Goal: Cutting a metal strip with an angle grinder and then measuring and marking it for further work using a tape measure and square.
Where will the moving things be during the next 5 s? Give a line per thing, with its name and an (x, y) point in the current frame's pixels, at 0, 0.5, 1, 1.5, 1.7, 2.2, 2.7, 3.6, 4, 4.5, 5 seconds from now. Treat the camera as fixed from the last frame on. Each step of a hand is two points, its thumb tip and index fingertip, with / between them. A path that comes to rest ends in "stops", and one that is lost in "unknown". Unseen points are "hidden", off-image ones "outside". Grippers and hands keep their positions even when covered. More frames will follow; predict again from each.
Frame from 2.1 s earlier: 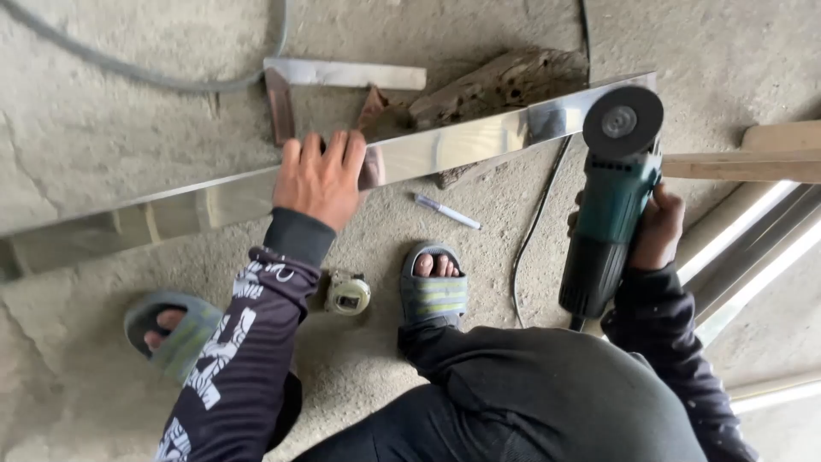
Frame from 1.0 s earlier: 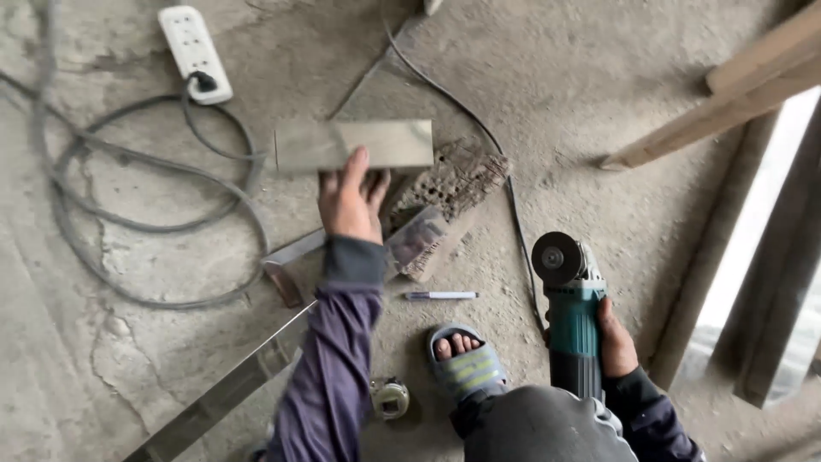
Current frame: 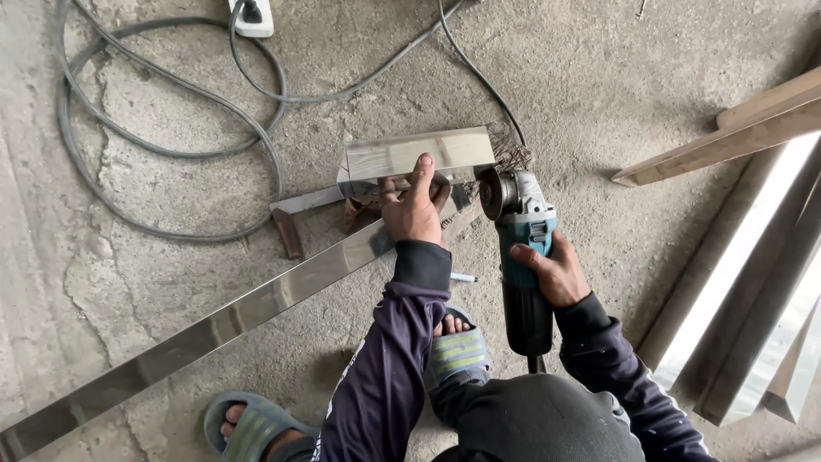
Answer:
short steel tube offcut: (416, 158) (351, 151) (365, 138) (360, 144) stops
teal angle grinder: (525, 259) (570, 275) (593, 280) (592, 283) (589, 280) (572, 269) stops
tape measure with yellow blade: (373, 368) (373, 368) (373, 368) (373, 368) (374, 366) (422, 299) (425, 311) (315, 273) (299, 286) (309, 282) (287, 290)
white marker pen: (459, 277) (459, 277) (459, 277) (459, 277) (459, 277) (459, 277) (459, 277) (439, 274) (452, 273) (482, 269) (489, 269)
small translucent marker cap: (417, 270) (417, 270) (417, 270) (417, 270) (417, 270) hidden hidden (417, 269) (438, 264) (467, 258) (473, 259)
left hand: (429, 152)/(396, 171) (381, 163)/(342, 152) (351, 143)/(359, 123) (392, 327)/(386, 326) (369, 380)/(395, 350) (443, 320)/(438, 270) (460, 326)/(408, 261) (339, 263)/(336, 267) (321, 278)/(316, 283) (330, 276)/(324, 281) (311, 280)/(311, 291)
right hand: (498, 245)/(514, 241) (594, 246)/(547, 250) (623, 278)/(613, 269) (585, 314)/(598, 316) (570, 314)/(604, 301) (485, 288)/(461, 270) (434, 289)/(420, 286) (437, 283)/(442, 261) (447, 278)/(443, 266) (471, 267)/(470, 265) (484, 269)/(484, 261)

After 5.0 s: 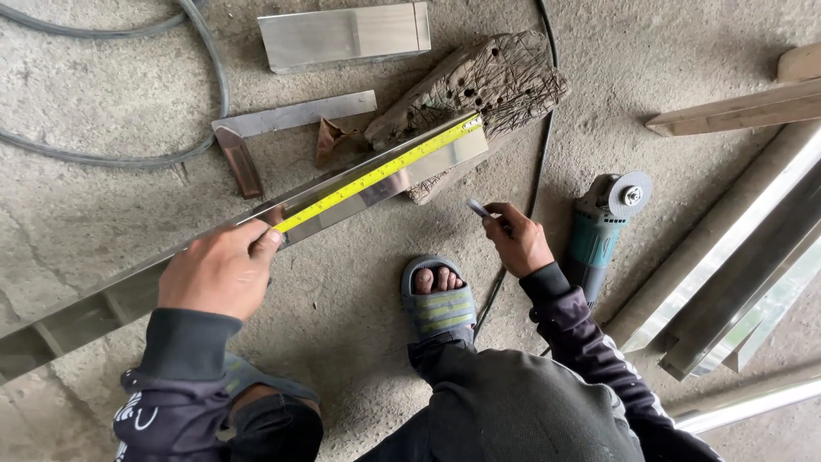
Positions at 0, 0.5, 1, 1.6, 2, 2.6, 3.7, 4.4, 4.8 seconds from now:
tape measure with yellow blade: (241, 250) (251, 249) (249, 249) (236, 261) (176, 293) (185, 285) stops
white marker pen: (490, 218) (497, 216) (506, 214) (527, 243) (571, 211) (395, 182) (399, 175) stops
small translucent marker cap: (477, 208) (483, 205) (489, 198) (500, 186) stops
left hand: (276, 238)/(276, 246) (281, 239)/(277, 237) (280, 240)/(275, 237) (264, 237)/(258, 261) (201, 264)/(198, 282) (213, 266)/(199, 277) (215, 266)/(205, 276) stops
right hand: (488, 220)/(488, 210) (481, 215)/(485, 203) (498, 208)/(507, 201) (520, 213)/(516, 204) (548, 212)/(533, 206) (333, 182)/(342, 169) (347, 188)/(364, 182) stops

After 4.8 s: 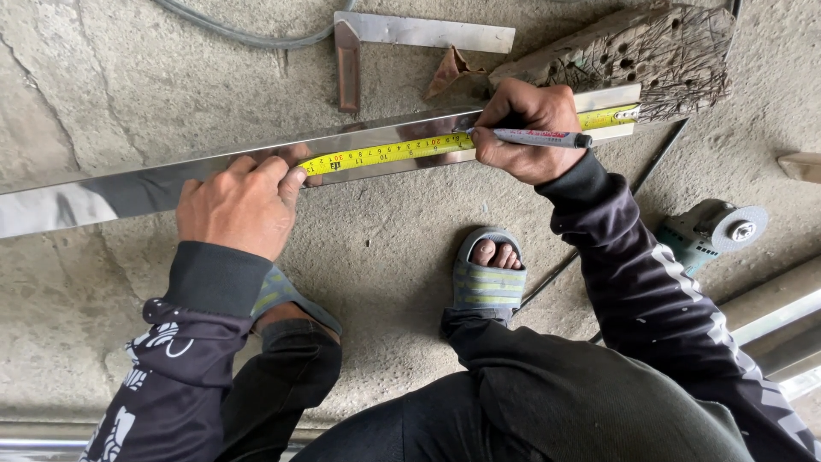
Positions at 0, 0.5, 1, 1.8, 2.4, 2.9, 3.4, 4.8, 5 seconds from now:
tape measure with yellow blade: (263, 189) (262, 189) (259, 207) (415, 185) (376, 215) stops
white marker pen: (534, 136) (538, 136) (655, 238) (624, 238) (644, 217) (530, 172) (429, 132) (489, 169) (489, 170)
steel try square with brown handle: (398, 31) (398, 31) (398, 31) (398, 31) outside (292, 85) (311, 178) (428, 159) (427, 160)
left hand: (296, 174)/(284, 181) (296, 173)/(283, 180) (301, 175)/(289, 181) (442, 190)/(438, 180) outside unknown
right hand: (470, 132)/(489, 131) (478, 129)/(492, 130) (642, 205)/(621, 212) (595, 202)/(610, 199) (645, 201)/(637, 156) unknown

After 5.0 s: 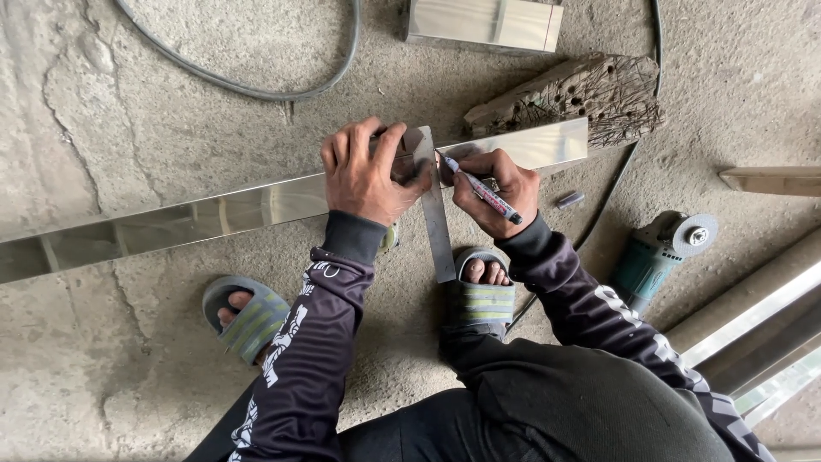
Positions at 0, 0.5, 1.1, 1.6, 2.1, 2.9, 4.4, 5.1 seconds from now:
long shiny steel square tube: (244, 210) (244, 210) (244, 210) (244, 210) (244, 210) (267, 206) (254, 200) (267, 211)
white marker pen: (482, 190) (477, 204) (505, 209) (482, 189) (483, 211) (527, 175) (495, 145) (487, 162)
steel try square with brown handle: (431, 186) (431, 187) (432, 190) (431, 188) (431, 187) (428, 190) (411, 199) (415, 206)
left hand: (431, 160)/(401, 127) (432, 165)/(399, 128) (425, 163)/(398, 128) (425, 162)/(398, 128) (422, 162)/(399, 130) (414, 161)/(392, 139) (400, 152)/(372, 144) (407, 165)/(380, 151)
right hand: (455, 177)/(465, 166) (451, 194)/(460, 181) (466, 200)/(474, 190) (458, 180)/(467, 165) (456, 200)/(465, 186) (485, 191)/(501, 162) (477, 151)/(477, 144) (465, 187)/(471, 160)

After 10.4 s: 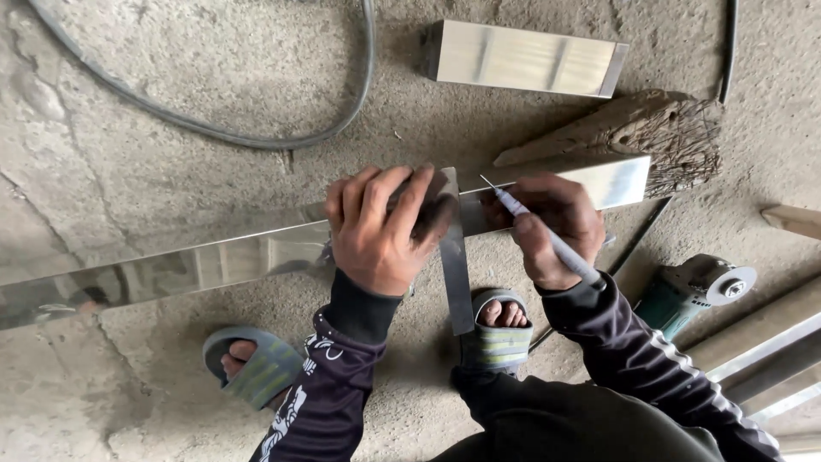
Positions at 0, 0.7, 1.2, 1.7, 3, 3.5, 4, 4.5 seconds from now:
long shiny steel square tube: (263, 249) (266, 243) (266, 245) (271, 249) (255, 263) (255, 263) (255, 263) (269, 274)
tape measure with yellow blade: (395, 299) (395, 299) (395, 299) (395, 299) (395, 299) (399, 300) (407, 313) (407, 313)
white marker pen: (545, 234) (522, 255) (519, 256) (517, 272) (630, 292) (649, 318) (638, 323) (616, 256)
steel try square with brown handle: (452, 234) (446, 224) (447, 226) (450, 233) (409, 398) (422, 387) stops
left hand: (453, 202)/(429, 172) (453, 196)/(429, 165) (453, 197)/(431, 165) (455, 198)/(432, 167) (431, 356)/(414, 323) (433, 303)/(425, 291) (409, 295)/(406, 283) (421, 277)/(385, 224)
right hand: (520, 219)/(513, 195) (487, 237)/(493, 224) (483, 235)/(488, 221) (477, 247)/(485, 236) (587, 277)/(589, 255) (607, 294)/(613, 295) (597, 302)/(605, 303) (536, 284)/(572, 258)

